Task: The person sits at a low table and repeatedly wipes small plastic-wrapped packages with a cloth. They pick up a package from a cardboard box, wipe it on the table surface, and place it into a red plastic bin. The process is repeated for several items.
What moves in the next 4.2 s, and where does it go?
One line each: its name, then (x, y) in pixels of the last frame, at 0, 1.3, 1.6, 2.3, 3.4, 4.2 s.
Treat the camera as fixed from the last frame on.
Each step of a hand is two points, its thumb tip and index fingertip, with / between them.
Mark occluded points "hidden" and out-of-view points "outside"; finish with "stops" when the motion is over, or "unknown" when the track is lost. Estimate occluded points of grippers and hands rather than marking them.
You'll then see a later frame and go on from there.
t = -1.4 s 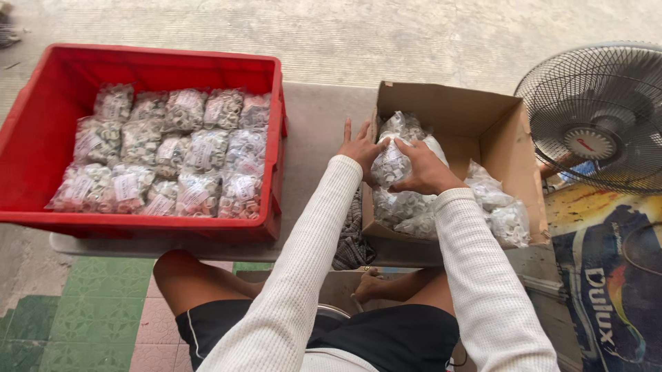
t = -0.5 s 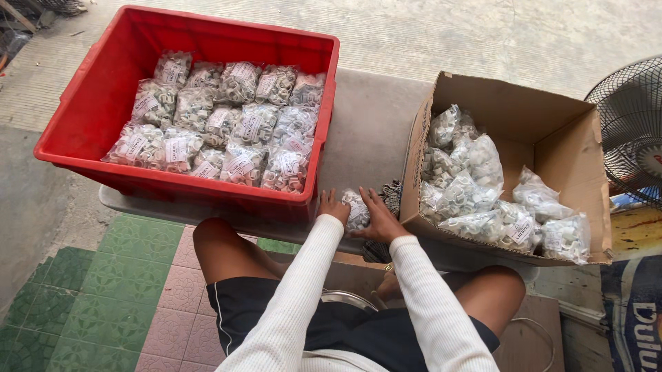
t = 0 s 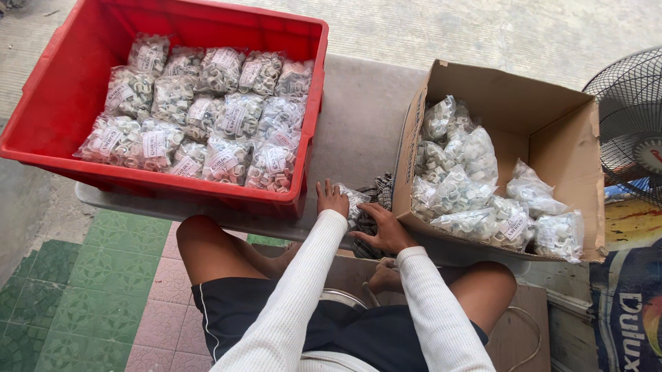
dark striped cloth: (374, 215) (375, 219) (377, 198) (365, 204) (363, 206) (352, 223)
left hand: (342, 199)/(342, 197) (350, 225)/(340, 193) (339, 207)/(340, 197) (337, 225)/(339, 196) (329, 209)/(342, 194) (326, 210)/(337, 195)
right hand: (353, 234)/(355, 207) (370, 236)/(370, 209) (375, 202)/(381, 182) (360, 215)/(366, 196) (359, 216)/(356, 197) (348, 243)/(334, 225)

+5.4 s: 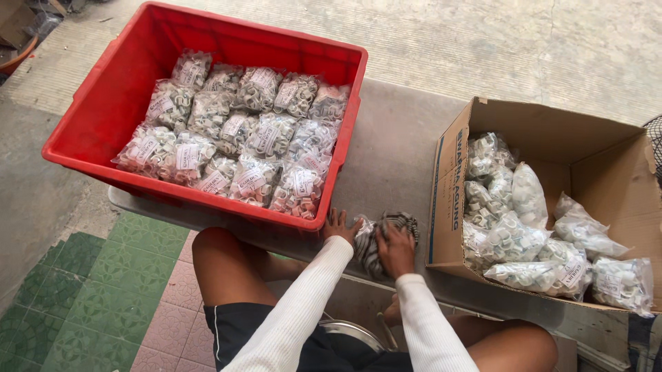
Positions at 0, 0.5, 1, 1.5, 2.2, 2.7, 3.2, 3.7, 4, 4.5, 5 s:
dark striped cloth: (387, 240) (385, 245) (384, 247) (381, 246) (381, 250) (386, 251) (387, 244) (383, 252) (377, 254) (390, 258) (390, 237)
right hand: (375, 233)/(379, 225) (370, 258)/(365, 239) (364, 270)/(355, 250) (372, 245)/(372, 229) (370, 267)/(361, 245) (378, 241)/(381, 229) (379, 231)/(383, 218) (359, 260)/(363, 238) (370, 246)/(370, 223) (359, 264)/(386, 237) (378, 220)/(400, 211)

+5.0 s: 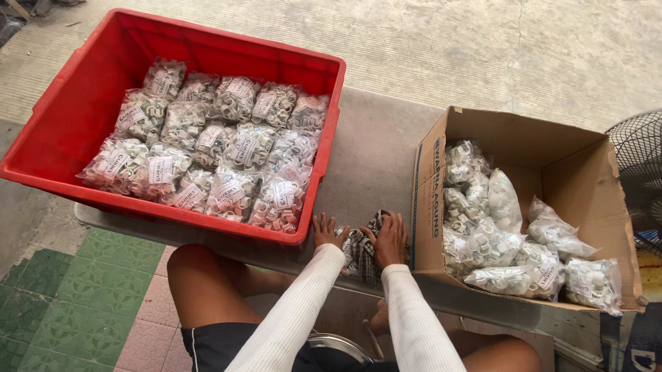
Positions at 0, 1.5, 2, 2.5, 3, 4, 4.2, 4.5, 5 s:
dark striped cloth: (372, 246) (380, 246) (377, 255) (375, 259) (381, 255) (373, 266) (360, 268) (365, 264) (364, 264)
right hand: (359, 229)/(381, 219) (365, 257)/(368, 234) (360, 250)/(369, 232) (363, 254)/(366, 243) (365, 261)/(365, 240) (359, 290)/(349, 265) (366, 257)/(361, 232) (366, 267)/(360, 242) (368, 237)/(366, 217)

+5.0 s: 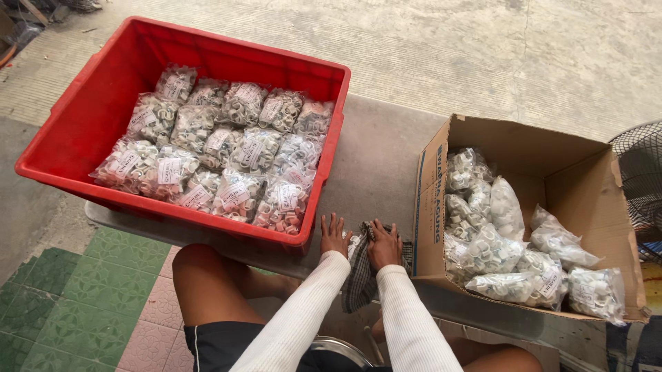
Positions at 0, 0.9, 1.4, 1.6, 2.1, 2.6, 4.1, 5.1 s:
dark striped cloth: (367, 269) (370, 269) (377, 283) (376, 284) (378, 283) (366, 277) (366, 280) (383, 287)
left hand: (344, 243)/(350, 232) (347, 242)/(350, 230) (352, 267)/(341, 245) (364, 265)/(347, 230) (350, 252)/(360, 239) (351, 244)/(356, 235) (347, 246)/(358, 234) (349, 251)/(356, 232)
right hand: (372, 242)/(370, 222) (373, 269)/(368, 238) (385, 279)/(380, 252) (388, 270)/(389, 253) (370, 276)/(376, 256) (375, 244)/(378, 229) (375, 265)/(380, 239) (363, 298)/(379, 256)

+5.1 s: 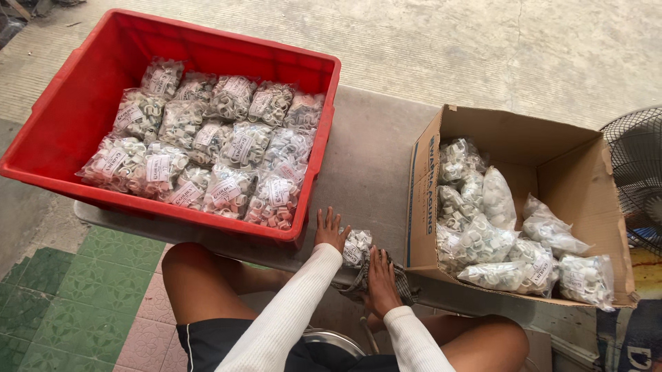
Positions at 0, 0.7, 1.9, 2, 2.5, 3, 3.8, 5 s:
dark striped cloth: (376, 281) (372, 273) (370, 264) (368, 264) (367, 264) (359, 267) (361, 277) (371, 257)
left hand: (343, 245)/(349, 227) (344, 250)/(349, 228) (344, 242)/(353, 226) (342, 244)/(353, 225) (344, 246)/(354, 226) (354, 229)/(339, 215) (356, 231)/(338, 216) (340, 235)/(349, 227)
right hand: (357, 292)/(373, 250) (380, 263)/(388, 249) (364, 240)/(374, 224) (371, 237)/(379, 227) (372, 250)/(377, 226) (366, 265)/(361, 237) (358, 268)/(369, 247) (363, 250)/(369, 236)

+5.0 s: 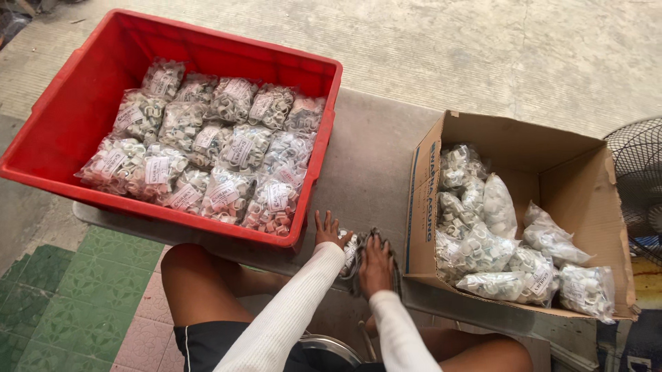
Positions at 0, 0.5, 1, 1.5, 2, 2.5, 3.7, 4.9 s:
dark striped cloth: (370, 260) (372, 259) (368, 277) (375, 263) (363, 269) (379, 270) (379, 257) (356, 269)
left hand: (339, 237)/(348, 230) (341, 274)/(352, 228) (345, 244)/(342, 225) (350, 256)/(342, 231) (344, 242)/(340, 232) (343, 241)/(340, 232) (345, 248)/(342, 228) (340, 245)/(354, 233)
right hand: (362, 254)/(368, 239) (367, 250)/(369, 233) (373, 268)/(373, 250) (379, 249)/(381, 235) (362, 264)/(364, 248) (358, 261)/(367, 247) (388, 236)/(395, 226) (356, 271)/(350, 259)

